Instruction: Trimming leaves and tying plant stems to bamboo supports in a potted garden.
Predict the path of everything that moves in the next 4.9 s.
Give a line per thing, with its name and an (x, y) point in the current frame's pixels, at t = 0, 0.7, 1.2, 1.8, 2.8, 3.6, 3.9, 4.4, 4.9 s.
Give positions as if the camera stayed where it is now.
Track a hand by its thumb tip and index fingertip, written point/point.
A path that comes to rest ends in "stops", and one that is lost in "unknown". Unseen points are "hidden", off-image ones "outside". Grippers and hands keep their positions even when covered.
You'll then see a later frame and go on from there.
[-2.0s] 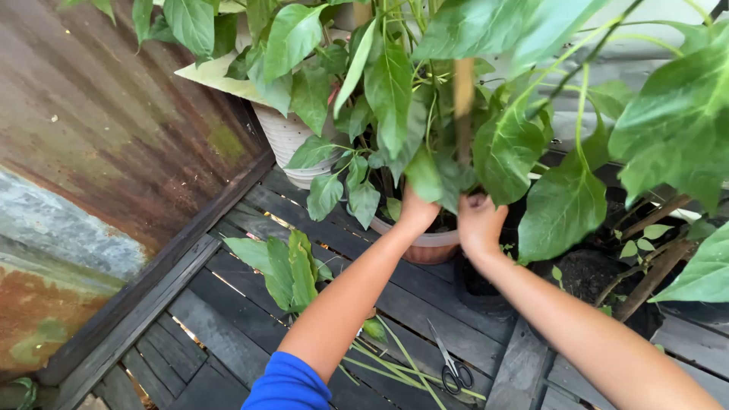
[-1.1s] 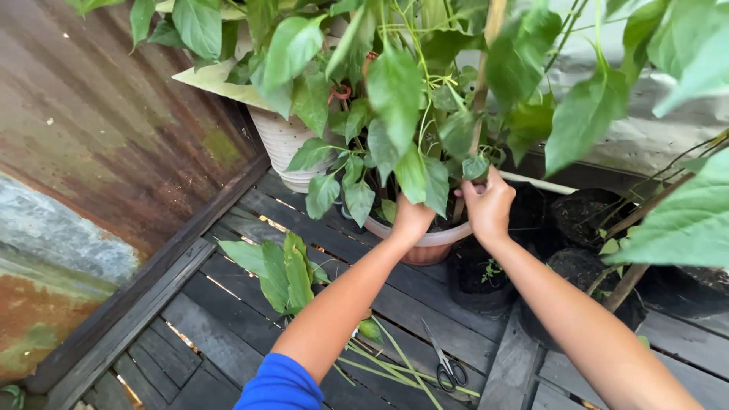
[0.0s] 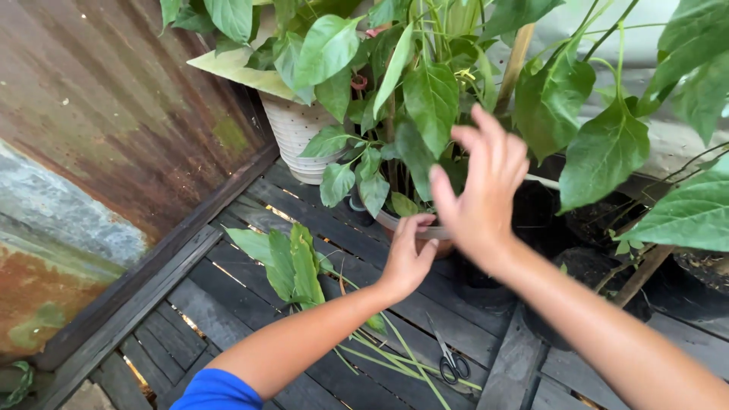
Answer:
black-handled scissors: (448, 355) (448, 355) (450, 368) (432, 346) (467, 264) (428, 44) (381, 12) (421, 109) (446, 143)
left hand: (434, 241)/(430, 217) (361, 223)/(378, 230) (347, 229)/(359, 235) (358, 247)/(363, 242) (438, 218)/(446, 234) outside outside outside outside
right hand: (437, 173)/(457, 136) (466, 376)/(449, 356) (473, 387)/(462, 348) (455, 349)/(446, 337) (454, 283)/(449, 273) (464, 200)/(433, 162) (470, 157)/(422, 121) (479, 185)/(453, 159) (498, 201)/(472, 183)

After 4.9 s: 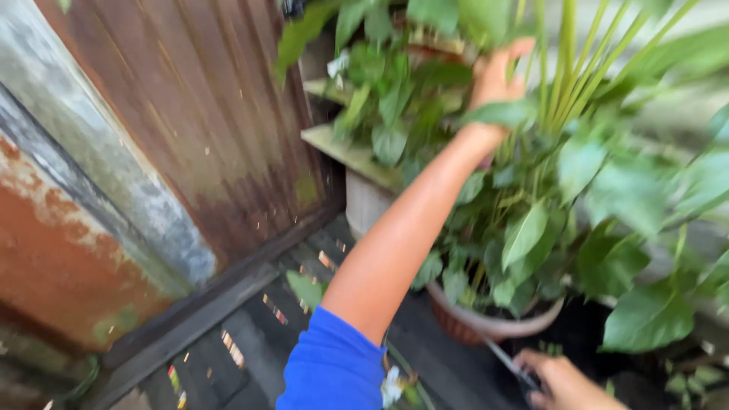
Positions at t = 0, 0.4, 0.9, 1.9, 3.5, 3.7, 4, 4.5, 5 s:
black-handled scissors: (518, 371) (508, 389) outside outside hidden hidden hidden hidden outside
bunch of long green stalks with broad leaves: (490, 57) hidden hidden hidden (558, 114) stops
leafy pepper plant branch: (569, 199) (569, 199) (569, 199) (569, 199) (569, 199) (569, 199) (569, 199) (569, 199) (599, 240)
left hand: (526, 68)/(529, 42) (488, 174)/(485, 157) (469, 381)/(472, 374) (471, 305)/(469, 288) (569, 149)/(574, 131) (607, 117)/(618, 116) (508, 145)/(509, 133) (486, 264)/(489, 274) (634, 265)/(639, 258)
right hand: (535, 395)/(515, 368) outside/(511, 382) outside outside unknown

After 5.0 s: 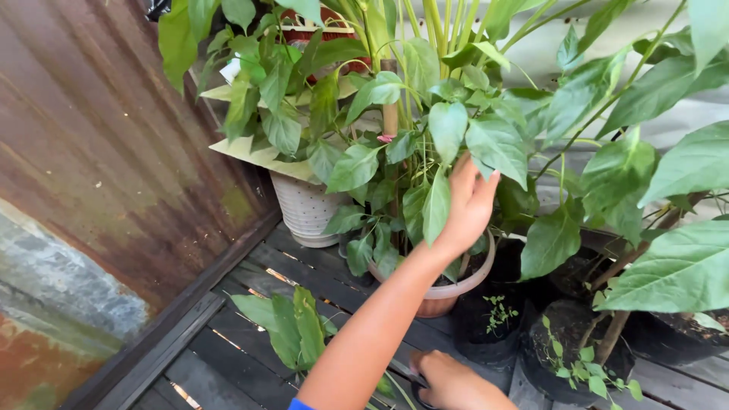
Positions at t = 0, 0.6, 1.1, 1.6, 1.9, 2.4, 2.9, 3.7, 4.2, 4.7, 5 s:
black-handled scissors: (415, 379) (491, 259) (461, 212) (439, 219) (446, 225) (461, 237) (477, 192) (452, 209) (453, 214) (455, 203) (457, 207)
yellow-green tie string: hidden (451, 162) (451, 162) (451, 162) (451, 162) (451, 162) (451, 162) (451, 162) (455, 165) (458, 177) (455, 173)
leafy pepper plant branch: (461, 154) (338, 156) (308, 182) (323, 191) (324, 248) stops
left hand: (498, 168)/(503, 162) (419, 163)/(387, 128) (409, 168)/(373, 146) (441, 177)/(417, 135) (476, 136)/(487, 130) (453, 165)/(455, 153) (452, 211)/(452, 198) (442, 199)/(437, 173) (443, 194)/(441, 184) (441, 202)/(443, 198) (443, 204)/(443, 200)
right hand: (426, 393)/(417, 371) (504, 281)/(495, 273) (456, 209)/(452, 218) (432, 211)/(421, 209) (428, 228)/(414, 227) (477, 226)/(464, 227) (478, 193)/(476, 197) (460, 217)/(450, 208) (464, 234)/(455, 222) (462, 227)/(452, 212) (462, 227)/(453, 214)

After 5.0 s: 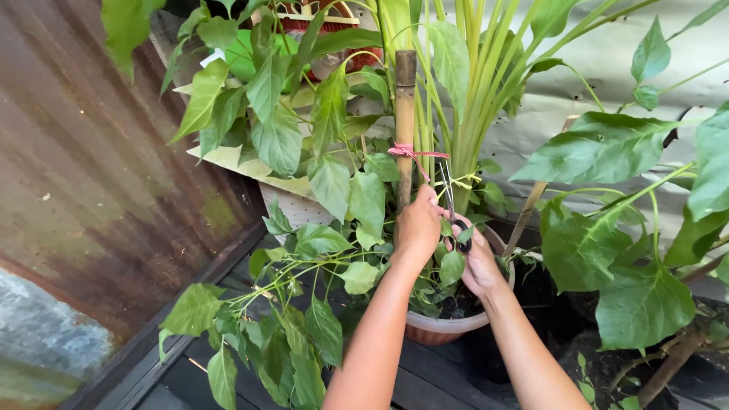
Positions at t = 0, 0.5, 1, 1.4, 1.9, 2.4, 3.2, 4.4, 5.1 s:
black-handled scissors: (453, 214) (468, 337) (462, 392) (462, 392) (462, 392) hidden hidden hidden hidden
bunch of long green stalks with broad leaves: (398, 28) (398, 28) (398, 28) (398, 28) (398, 28) (423, 12) (415, 33) (397, 21) (376, 16)
yellow-green tie string: (458, 181) (463, 171) (463, 169) (469, 172) (467, 168) (464, 166) hidden (436, 149) (436, 149)
left hand: (434, 203)/(433, 199) (426, 199)/(426, 197) (429, 196)/(431, 194) (431, 192)/(433, 191) (444, 204)/(443, 177) (441, 182)/(432, 151) (443, 177)/(440, 159) stops
right hand: (455, 228)/(445, 213) (449, 353)/(462, 334) (474, 390)/(477, 381) (456, 197)/(461, 176) (460, 176)/(458, 174) (465, 194)/(461, 182) (453, 185)/(453, 174) outside outside

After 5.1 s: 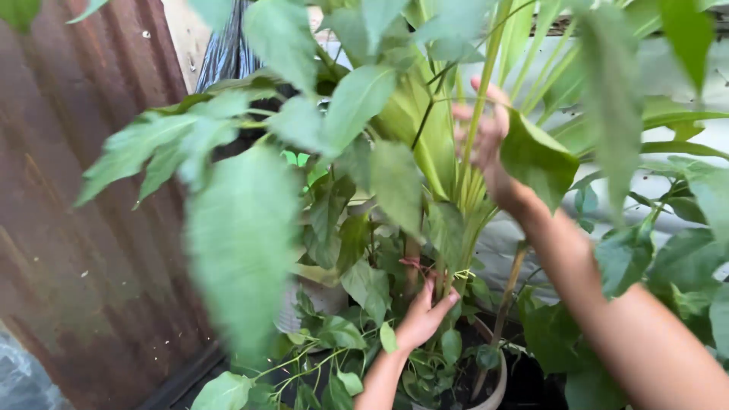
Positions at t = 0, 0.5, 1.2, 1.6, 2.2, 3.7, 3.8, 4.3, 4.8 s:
bunch of long green stalks with broad leaves: (447, 182) (464, 183) (537, 168) (561, 150) (627, 177) (552, 137) (542, 125) (477, 154) (485, 179)
left hand: (455, 296)/(451, 279) (462, 299)/(449, 262) (451, 300)/(449, 281) (451, 302)/(449, 282) (454, 310)/(455, 297) (450, 306)/(417, 268) (449, 306)/(414, 268) (445, 303)/(406, 272) (441, 304)/(404, 271)
right hand: (493, 99)/(477, 83) (435, 185)/(432, 176) (540, 126)/(539, 127) (548, 117)/(570, 109) (674, 103)/outside (571, 76)/(630, 55) (545, 72)/(585, 51) (452, 126)/(473, 130) (468, 143)/(523, 113)

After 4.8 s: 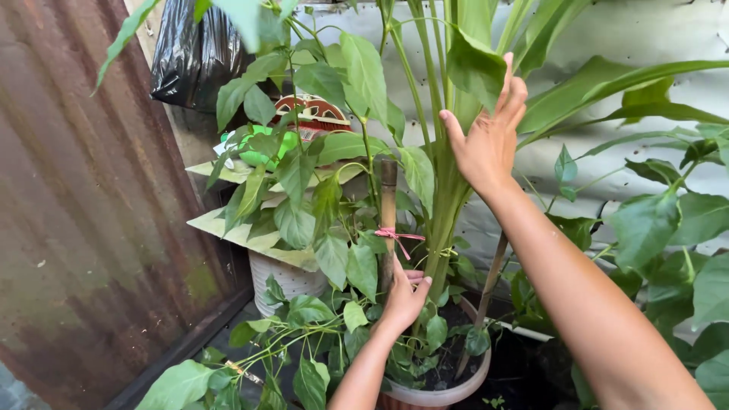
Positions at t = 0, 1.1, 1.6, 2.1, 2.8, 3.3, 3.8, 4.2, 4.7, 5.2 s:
bunch of long green stalks with broad leaves: (461, 154) (473, 223) (473, 223) (473, 223) (473, 223) (473, 234) (458, 226) (461, 233) (453, 237) (439, 245)
yellow-green tie string: (447, 252) (447, 252) (447, 252) (447, 252) (478, 295) (481, 297) (489, 293) (493, 294) (480, 300) (448, 303)
left hand: (427, 281)/(390, 251) (426, 287)/(425, 280) (436, 312)/(443, 289) (443, 325)/(454, 296) (440, 309)/(439, 292) (451, 303)/(429, 267) (440, 278)/(427, 252) (444, 278)/(432, 256) (433, 284)/(413, 268) (436, 286)/(430, 282)
right hand: (442, 118)/(496, 84) (438, 373)/(425, 358) (522, 301)/(514, 286) (456, 314)/(454, 319) (474, 287)/(474, 294) (466, 286)/(465, 290) (468, 282)/(462, 283) (470, 283)/(463, 282) (455, 289)/(458, 287) (449, 289)/(451, 291)

